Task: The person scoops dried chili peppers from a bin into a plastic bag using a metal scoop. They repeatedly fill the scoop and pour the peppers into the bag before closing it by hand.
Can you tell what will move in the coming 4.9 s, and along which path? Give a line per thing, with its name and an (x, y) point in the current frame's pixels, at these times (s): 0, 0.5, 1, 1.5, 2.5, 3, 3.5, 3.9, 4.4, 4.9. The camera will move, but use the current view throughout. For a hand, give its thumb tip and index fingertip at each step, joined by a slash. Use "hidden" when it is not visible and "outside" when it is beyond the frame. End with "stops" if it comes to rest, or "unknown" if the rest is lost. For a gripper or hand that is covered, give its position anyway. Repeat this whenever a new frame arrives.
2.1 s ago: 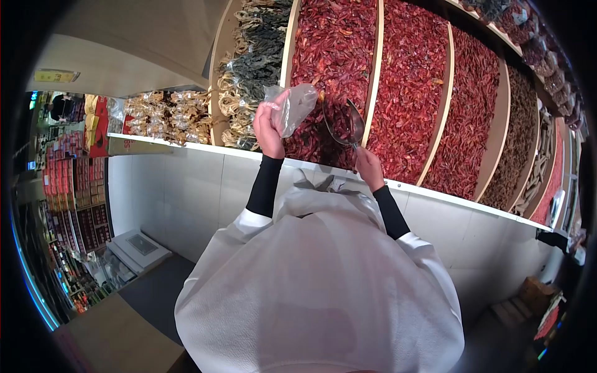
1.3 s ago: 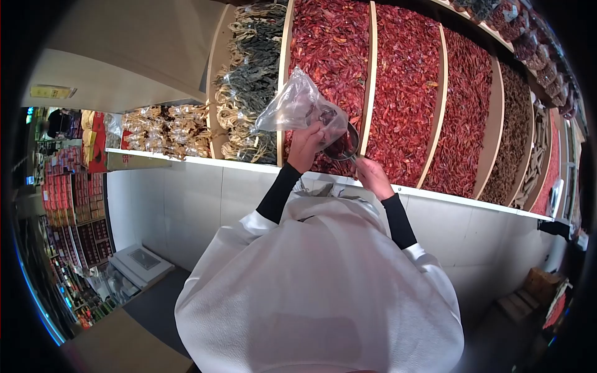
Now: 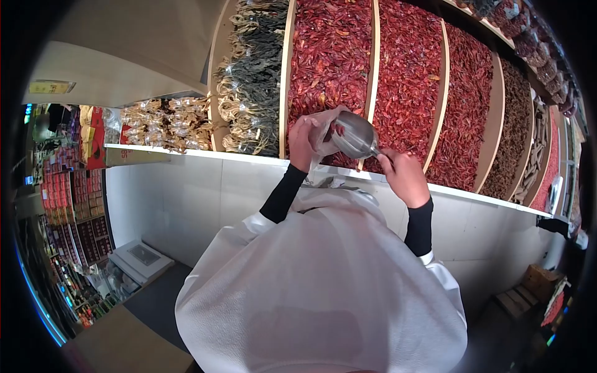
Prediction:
metal scoop: (355, 137) (349, 142) (342, 114) (336, 107) (314, 137) (311, 139) (344, 126) (335, 110) (332, 92) (338, 99)
clear plastic bag: (322, 133) (292, 129) (285, 126) (287, 127) (288, 121) (284, 128) (280, 128) (281, 127) stops
bunch of dried red chili peppers: (335, 131) (293, 130) (283, 126) (286, 128) (286, 130) (286, 131) (278, 129) (279, 128) stops
left hand: (307, 119)/(317, 124) (266, 116)/(276, 120) (259, 113)/(270, 116) (266, 115)/(275, 116) (276, 107)/(284, 113) (268, 114)/(277, 121) (257, 112)/(267, 118) (258, 111)/(269, 118) (268, 116)/(277, 123) (265, 110)/(276, 112)
right hand: (382, 157)/(384, 159) (366, 161)/(366, 163) (348, 139)/(352, 137) (344, 132)/(347, 128) (347, 156)/(345, 153) (339, 158)/(345, 154) (363, 143)/(366, 144) (347, 133)/(350, 130) (336, 115)/(338, 111) (345, 128)/(343, 122)

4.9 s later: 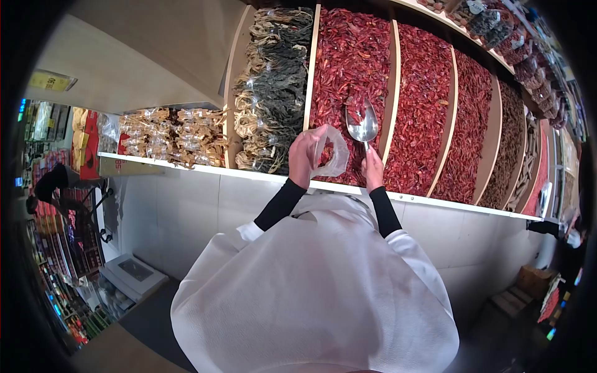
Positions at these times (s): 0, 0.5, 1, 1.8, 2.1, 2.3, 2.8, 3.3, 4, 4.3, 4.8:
metal scoop: (362, 122) (375, 139) (353, 172) (373, 144) (372, 145) (363, 147) (352, 122) (352, 117) (372, 131) (364, 154) (352, 170)
left hand: (307, 133)/(318, 136) (300, 134)/(308, 137) (315, 144)/(326, 148) (304, 143)/(311, 151) (306, 143)/(316, 149) (306, 144)/(316, 148) (304, 146)/(316, 150) (306, 146)/(317, 151) (304, 138)/(316, 140) (305, 138)/(316, 142) (309, 143)/(318, 145)
right hand: (368, 151)/(365, 144) (394, 170)/(387, 162) (384, 185)/(380, 179) (408, 169)/(405, 162) (392, 162)/(392, 160) (382, 165)/(383, 163) (363, 146)/(365, 142) (362, 144)/(357, 139) (387, 163)/(381, 156) (399, 178)/(390, 173) (388, 186)/(388, 179)

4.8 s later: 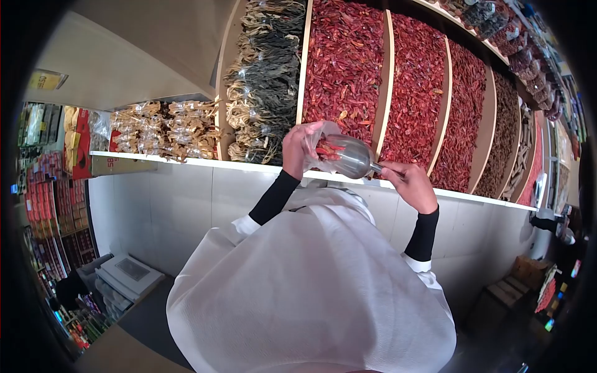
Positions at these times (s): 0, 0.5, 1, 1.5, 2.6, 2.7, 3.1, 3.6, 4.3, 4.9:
metal scoop: (348, 157) (365, 124) (346, 128) (339, 111) (351, 140) (347, 146) (339, 146) (365, 130) (357, 114) (358, 107)
clear plastic bag: (320, 145) (320, 148) (321, 148) (322, 148) (316, 139) (316, 139) (317, 141) (325, 138) (336, 140) (335, 140)
bunch of dried red chili peppers: (324, 149) (320, 148) (320, 149) (321, 149) (320, 141) (321, 141) (323, 139) (327, 137) (334, 141) (334, 140)
left hand: (303, 130)/(312, 132) (297, 129)/(309, 133) (297, 133)/(307, 137) (298, 132)/(308, 138) (296, 114)/(311, 115) (297, 115)/(312, 117) (298, 120)/(312, 124) (302, 114)/(318, 114) (311, 119)/(327, 120) (311, 121)/(325, 121)
right hand: (385, 172)/(385, 165) (390, 149)/(388, 149) (362, 149)/(361, 149) (351, 134)/(348, 129) (390, 159)/(380, 156) (385, 160)/(376, 161) (371, 158)/(370, 154) (403, 158)/(403, 152) (366, 140)/(367, 138) (362, 133)/(365, 128)

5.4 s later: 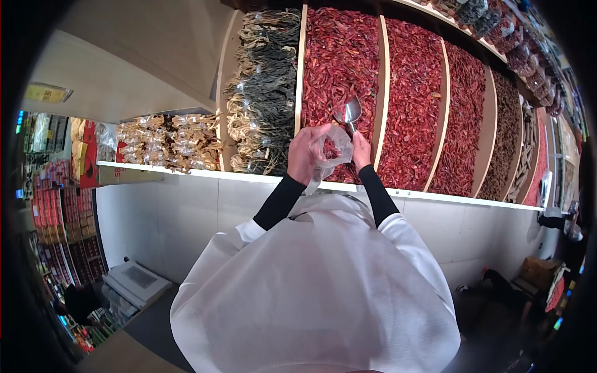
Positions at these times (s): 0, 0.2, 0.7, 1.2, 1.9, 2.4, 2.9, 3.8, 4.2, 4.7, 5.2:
metal scoop: (348, 111) (351, 115) (366, 113) (354, 153) (369, 129) (357, 129) (350, 112) (348, 108) (354, 115) (363, 134) (349, 151)
clear plastic bag: (330, 149) (330, 146) (327, 135) (333, 139) (323, 140) (325, 143) (327, 144) (326, 144) (320, 143) (319, 140) (334, 149)
bunch of dried red chili peppers: (330, 149) (330, 146) (326, 135) (325, 137) (323, 139) (325, 141) (326, 142) (326, 143) (321, 142) (320, 139) (338, 151)
left hand: (306, 128)/(321, 129) (305, 126)/(321, 127) (304, 116)/(319, 115) (320, 121)/(330, 127) (299, 122)/(313, 123) (299, 126)/(313, 124) (299, 127)/(314, 125) (301, 128)/(315, 126) (293, 125)/(308, 121) (294, 120)/(309, 115) (322, 131)/(332, 136)
right hand: (355, 133)/(351, 130) (363, 142)/(356, 142) (382, 146)/(372, 145) (391, 168)/(386, 179) (402, 160)/(405, 152) (370, 152)/(371, 152) (358, 137)/(360, 135) (359, 133)/(354, 129) (367, 145)/(362, 139) (392, 161)/(383, 158) (380, 165)/(384, 162)

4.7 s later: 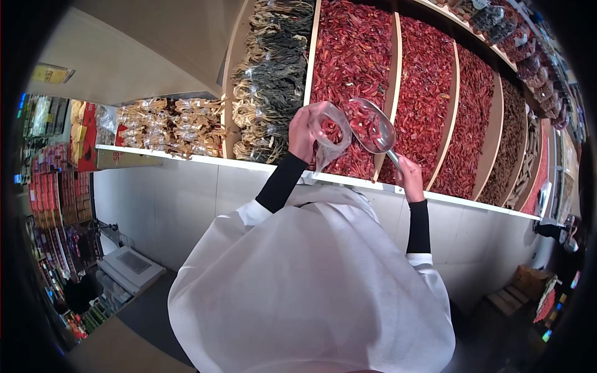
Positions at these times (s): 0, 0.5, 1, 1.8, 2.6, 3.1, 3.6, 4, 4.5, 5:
metal scoop: (373, 129) (362, 145) (370, 139) (363, 133) (372, 133) stops
clear plastic bag: (329, 131) (345, 142) (326, 133) (344, 135) (336, 145) (329, 144) (359, 149) (367, 160) (349, 140) (356, 136)
bunch of dried red chili peppers: (330, 131) (349, 144) (330, 132) (343, 137) (340, 144) hidden hidden hidden (337, 154) (341, 152)
left hand: (305, 109)/(320, 105) (334, 123)/(344, 128) (309, 111)/(323, 105) (321, 111)/(340, 111) (325, 117)/(329, 113) (292, 143)/(297, 113) (341, 148)/(346, 141) (348, 156)/(358, 146) (304, 136)/(302, 126) (344, 162)/(343, 134)
right hand: (401, 158)/(391, 154) (392, 161)/(395, 158) (410, 167)/(409, 159) (363, 163)/(363, 160) (363, 145)/(364, 145) (362, 148)/(365, 149) (386, 160)/(391, 145) (338, 175)/(340, 151) (359, 128)/(345, 130) (351, 141)/(342, 136)

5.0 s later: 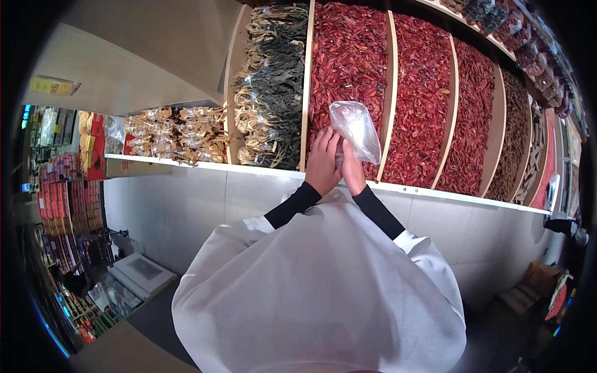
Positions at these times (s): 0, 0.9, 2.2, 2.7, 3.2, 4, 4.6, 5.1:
clear plastic bag: (353, 135) (345, 139) (350, 110) (361, 96) (365, 93) (317, 126) (314, 157) (305, 146)
bunch of dried red chili peppers: (340, 152) (347, 148) (351, 119) (358, 101) hidden hidden hidden hidden
left hand: (342, 162)/(339, 134) (337, 135)/(341, 133) (329, 127)/(331, 121) (335, 74)/(336, 72) (305, 91)/(315, 89) (304, 124)/(298, 107) (297, 169)/(306, 154) (275, 140)/(281, 139)
right hand: (348, 141)/(340, 136) (364, 156)/(361, 145) (381, 127)/(380, 127) (398, 91)/(398, 91) (418, 108)/(415, 111) (358, 159)/(361, 157) (325, 158)/(323, 155) (340, 157)/(333, 149)

